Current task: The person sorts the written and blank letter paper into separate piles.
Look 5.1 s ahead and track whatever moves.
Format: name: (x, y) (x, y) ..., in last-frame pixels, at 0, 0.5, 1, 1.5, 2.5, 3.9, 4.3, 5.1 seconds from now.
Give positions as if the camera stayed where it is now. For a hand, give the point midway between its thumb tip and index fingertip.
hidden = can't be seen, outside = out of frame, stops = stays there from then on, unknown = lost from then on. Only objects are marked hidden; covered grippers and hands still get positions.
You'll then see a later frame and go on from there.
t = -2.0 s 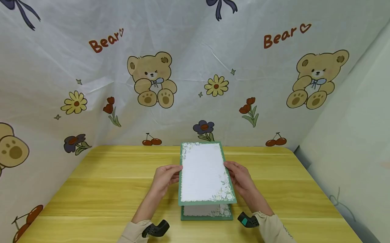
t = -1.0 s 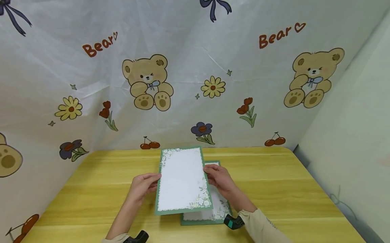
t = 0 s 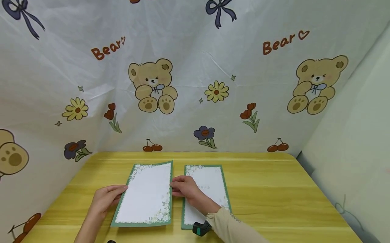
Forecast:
left hand: (130, 188) (128, 192) (124, 192) (146, 190) (180, 198) (187, 190) (185, 188) (191, 187)
right hand: (172, 184) (169, 189) (170, 192) (186, 190) (228, 190) (227, 186) (230, 184) (236, 182)

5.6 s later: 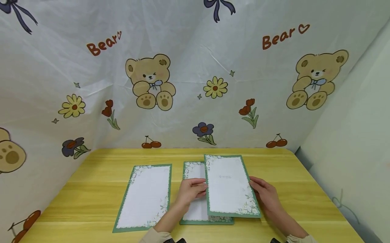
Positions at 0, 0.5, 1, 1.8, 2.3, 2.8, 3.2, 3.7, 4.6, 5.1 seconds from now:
written green-bordered letter paper: (230, 185) (250, 188) (258, 190) (260, 195) stops
left hand: (209, 185) (230, 187) (239, 188) (245, 197) (243, 195) (209, 183) (191, 188) (189, 190) (191, 191) (190, 184)
right hand: (253, 180) (271, 184) (279, 184) (284, 188) (280, 187) (243, 182) (230, 188) (230, 190) (226, 190) (226, 184)

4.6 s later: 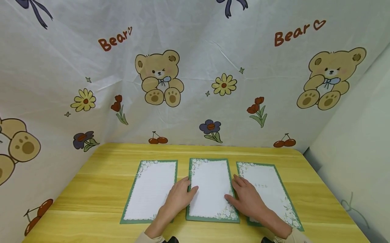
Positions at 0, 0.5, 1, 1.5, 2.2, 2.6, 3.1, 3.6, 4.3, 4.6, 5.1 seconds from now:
blank green-bordered letter paper: (211, 188) (211, 188) (211, 187) (212, 180) (209, 180) (197, 181) (175, 181) (160, 183) (155, 188) stops
left hand: (197, 188) (196, 181) (192, 182) (191, 176) (188, 175) (176, 176) (154, 177) (140, 178) (138, 180) (139, 185) (146, 180)
right hand: (232, 189) (233, 183) (236, 183) (238, 177) (235, 177) (223, 179) (200, 179) (186, 180) (180, 183) (180, 183) (196, 180)

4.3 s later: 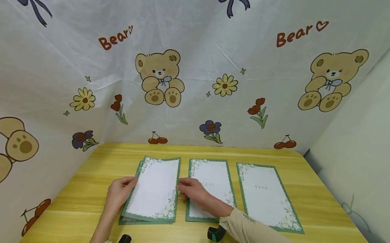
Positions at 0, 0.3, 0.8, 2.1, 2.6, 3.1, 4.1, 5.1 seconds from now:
written green-bordered letter paper: (211, 188) (211, 188) (211, 188) (211, 188) (211, 188) (211, 188) (211, 189) (213, 180)
left hand: (137, 181) (139, 185) (145, 181) (194, 188) unknown
right hand: (179, 184) (179, 184) (195, 181) (233, 189) (232, 191) (232, 191) (233, 185) (239, 177)

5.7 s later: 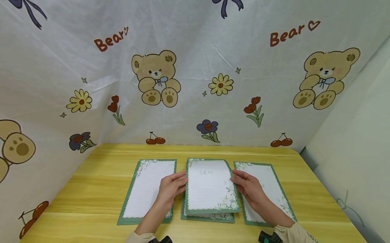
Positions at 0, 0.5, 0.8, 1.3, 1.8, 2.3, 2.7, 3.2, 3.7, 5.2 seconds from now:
written green-bordered letter paper: (211, 182) (216, 179) (233, 177) (266, 182) (267, 193) stops
blank green-bordered letter paper: (207, 217) (207, 217) (207, 217) (207, 217) (207, 217) (207, 217) (207, 217) (207, 217) (207, 217) (205, 190)
left hand: (189, 176) (195, 173) (213, 170) (244, 174) (247, 183) (247, 186) (244, 184) (217, 178) (189, 185) (192, 181)
right hand: (236, 175) (243, 173) (260, 171) (295, 180) (292, 188) (290, 187) (290, 188) (261, 182) (229, 186) (227, 183)

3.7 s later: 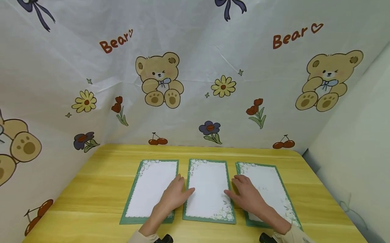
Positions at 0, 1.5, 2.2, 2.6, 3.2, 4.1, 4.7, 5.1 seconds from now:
blank green-bordered letter paper: (208, 190) (209, 189) (210, 181) (210, 179) (194, 181) (158, 185) (154, 188) (154, 189)
left hand: (191, 186) (194, 181) (189, 178) (188, 176) (174, 175) (139, 178) (136, 183) (135, 182)
right hand: (231, 187) (229, 184) (235, 179) (235, 176) (220, 180) (182, 182) (178, 183) (176, 185)

